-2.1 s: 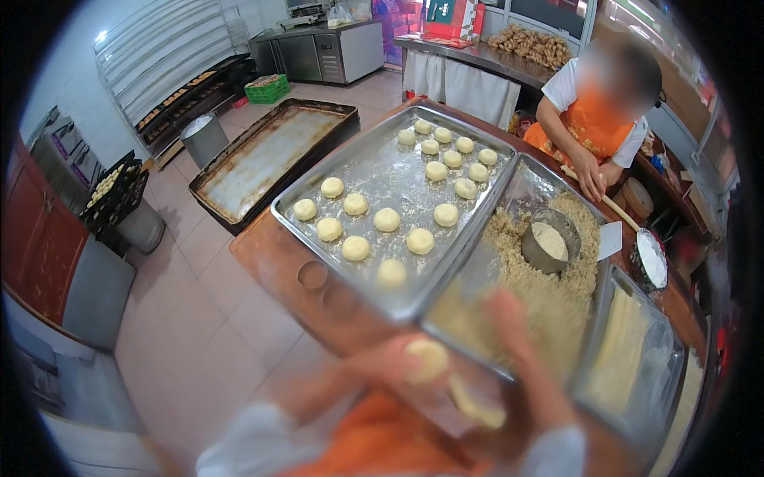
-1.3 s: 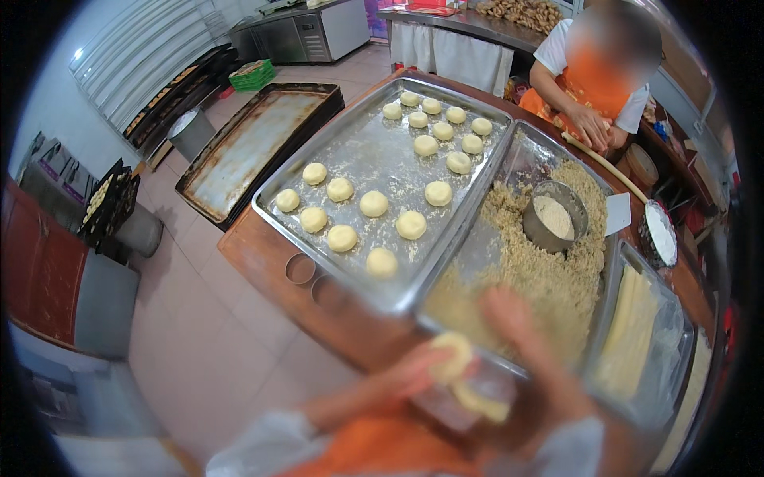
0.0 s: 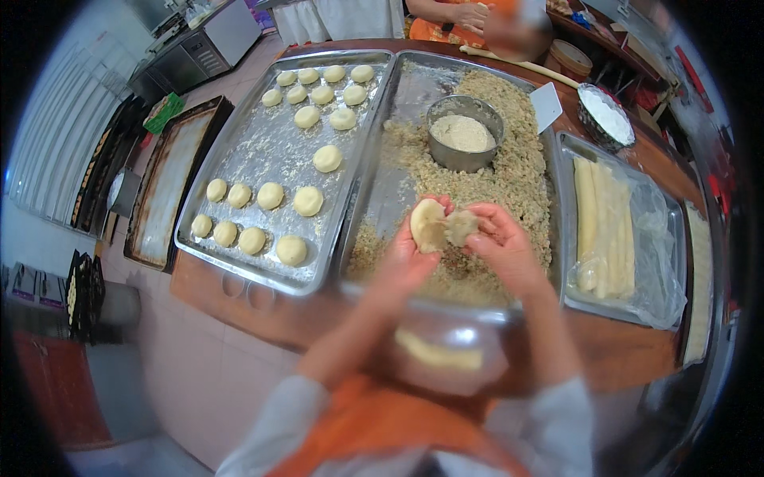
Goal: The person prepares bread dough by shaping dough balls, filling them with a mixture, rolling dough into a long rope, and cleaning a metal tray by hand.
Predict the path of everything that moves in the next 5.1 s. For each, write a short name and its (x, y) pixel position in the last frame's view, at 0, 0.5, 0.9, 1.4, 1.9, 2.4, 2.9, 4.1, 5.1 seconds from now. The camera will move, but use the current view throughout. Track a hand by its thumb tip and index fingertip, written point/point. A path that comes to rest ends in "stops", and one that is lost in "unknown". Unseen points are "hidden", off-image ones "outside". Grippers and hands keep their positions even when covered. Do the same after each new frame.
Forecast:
round dough bun: (427, 225) (450, 246) (444, 244) (439, 246) (439, 243) (448, 249) (445, 253) (454, 289) (459, 282)
lump of nut filling: (461, 227) hidden hidden hidden hidden (444, 251) (441, 253) hidden hidden
left hand: (416, 210)/(434, 197) (444, 230)/(454, 214) (420, 213)/(444, 209) (422, 216)/(444, 224) (417, 215)/(436, 217) (435, 224)/(453, 223) (430, 224)/(450, 228) (439, 273)/(449, 260) (443, 287)/(452, 274)
right hand: (470, 239)/(463, 208) (467, 255)/(463, 227) (457, 258)/(458, 232) (442, 268)/(442, 246) (448, 261)/(444, 245) (443, 241)/(447, 213) (433, 267)/(441, 217) (433, 283)/(429, 258) (449, 274)/(452, 258)

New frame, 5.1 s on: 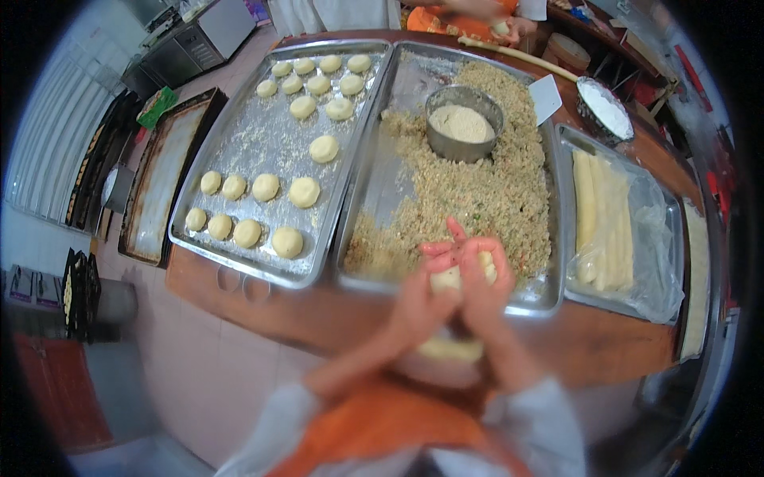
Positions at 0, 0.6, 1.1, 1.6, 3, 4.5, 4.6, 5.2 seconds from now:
round dough bun: (460, 274) (462, 276) (461, 291) (448, 296) (435, 299) (414, 303) (414, 304) (375, 301)
left hand: (443, 279)/(452, 265) (445, 287)/(451, 267) (436, 292)/(434, 275) (436, 300)/(435, 270) (437, 317)/(426, 280) (395, 292)/(410, 277) (395, 292)/(409, 277) (387, 317)/(363, 272)
right hand: (450, 266)/(454, 250) (455, 273)/(434, 261) (446, 271)/(420, 266) (451, 271)/(420, 279) (454, 268)/(414, 276) (440, 318)/(435, 298) (444, 322)/(437, 306) (499, 329)/(529, 332)

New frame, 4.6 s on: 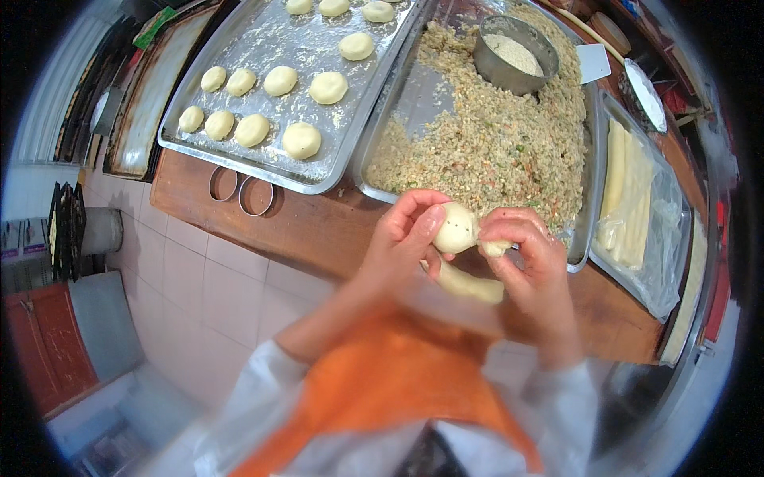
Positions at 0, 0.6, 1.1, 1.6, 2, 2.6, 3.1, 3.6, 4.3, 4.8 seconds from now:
round dough bun: (454, 228) (406, 218) (344, 237) (340, 228) (325, 173) (310, 41) stops
short dough strip: (467, 284) (467, 284) (467, 284) (467, 284) (467, 284) (467, 284) (467, 284) (439, 267) (431, 261) (477, 291)
left hand: (435, 210)/(448, 195) (417, 239)/(398, 182) (356, 274)/(347, 232) (325, 231)/(306, 203) (332, 193)/(308, 150) (295, 39)/(291, 38) (423, 202)/(425, 183) (421, 263)/(420, 249) (425, 246)/(434, 226) (389, 252)/(399, 232)
right hand: (488, 254)/(488, 233) (563, 272)/(599, 281) (503, 249)/(520, 240) (496, 252)/(514, 244) (492, 237)/(506, 225) (490, 232)/(503, 220) (485, 208)/(480, 185) (448, 287)/(455, 258) (435, 283)/(433, 269) (471, 309)/(478, 288)

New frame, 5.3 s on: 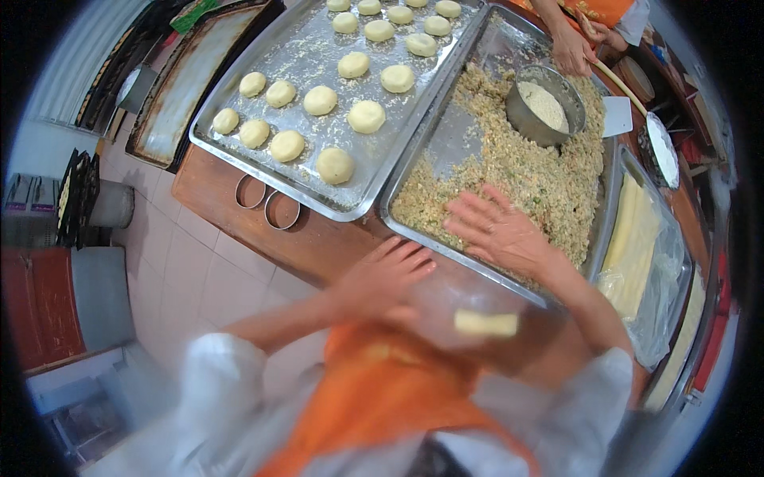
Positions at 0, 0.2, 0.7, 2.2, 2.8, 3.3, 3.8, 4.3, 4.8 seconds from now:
round dough bun: hidden hidden hidden (459, 230) (475, 215) (492, 199) (505, 207) (502, 204) (516, 213)
left hand: (416, 315)/(428, 263) (419, 310)/(431, 263) (420, 309)/(432, 264) (455, 224)/(480, 207) (466, 188)/(490, 178) (485, 176)/(498, 167) (498, 170)/(508, 161) (488, 172)/(508, 180) (507, 202)/(522, 182)
right hand: (475, 242)/(454, 215) (432, 226)/(404, 216) (482, 202)/(480, 191) (511, 167)/(518, 172) (541, 171)/(524, 182) (505, 221)/(514, 188) (509, 230)/(523, 200) (502, 226)/(510, 211) (510, 229)/(514, 214)

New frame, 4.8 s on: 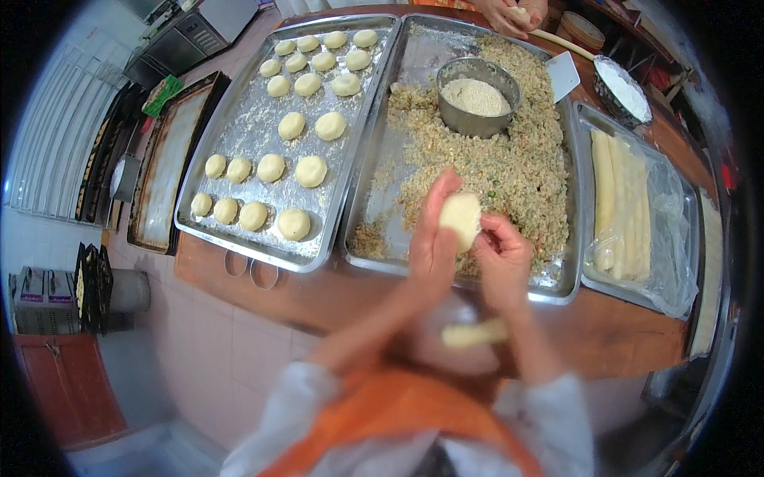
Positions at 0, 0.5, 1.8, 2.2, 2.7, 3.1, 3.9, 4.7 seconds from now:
round dough bun: (460, 221) (472, 209) (456, 190) (464, 225) (471, 255) (464, 267) (459, 279) (450, 288)
lump of nut filling: hidden (471, 209) (453, 190) (460, 226) (472, 252) hidden hidden hidden
left hand: (437, 215)/(454, 189) (435, 177)/(461, 174) (426, 164)/(449, 163) (432, 190)/(461, 192) (475, 254)/(482, 226) (435, 252)/(467, 239) (425, 274)/(458, 258) (451, 296)/(455, 263)
right hand: (465, 237)/(464, 221) (514, 171)/(466, 162) (486, 194)/(493, 153) (448, 245)/(459, 184) (449, 288)/(460, 213) (449, 273)/(451, 233) (433, 279)/(446, 252) (446, 275)/(431, 250)

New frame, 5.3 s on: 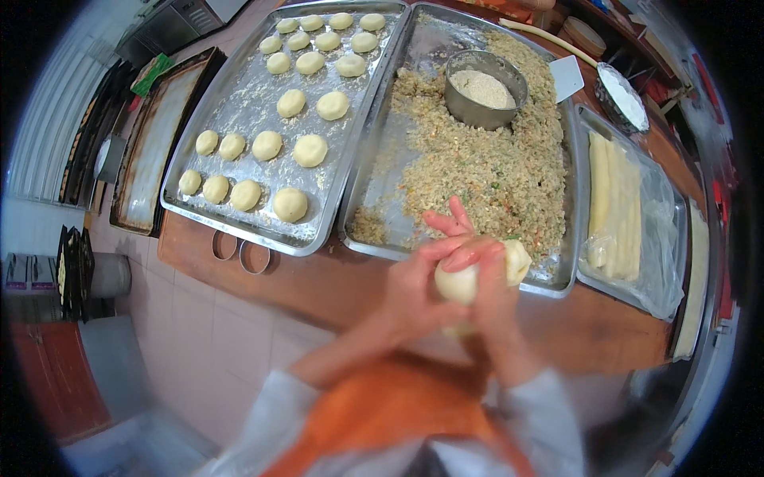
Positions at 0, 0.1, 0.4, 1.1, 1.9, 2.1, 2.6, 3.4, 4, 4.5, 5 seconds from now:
round dough bun: (461, 278) (462, 275) (469, 277) (462, 281) (443, 284) (437, 275) (425, 264) (421, 266) (354, 272) (318, 279) (310, 269)
left hand: (473, 295)/(462, 252) (469, 289)/(462, 251) (475, 293)/(466, 250) (459, 314)/(452, 259) (438, 294)/(440, 257) (420, 277)/(434, 252) (411, 270)/(421, 239) (409, 268)/(420, 240) (365, 286)/(339, 246) (334, 309)/(317, 274) (316, 281)/(299, 258)
right hand: (473, 278)/(442, 243) (483, 244)/(448, 228) (489, 261)/(443, 241) (486, 239)/(438, 257) (455, 266)/(423, 248) (447, 265)/(428, 236) (458, 274)/(455, 253) (453, 291)/(449, 274) (499, 301)/(518, 303) (484, 283)/(497, 277) (478, 291)/(493, 283)

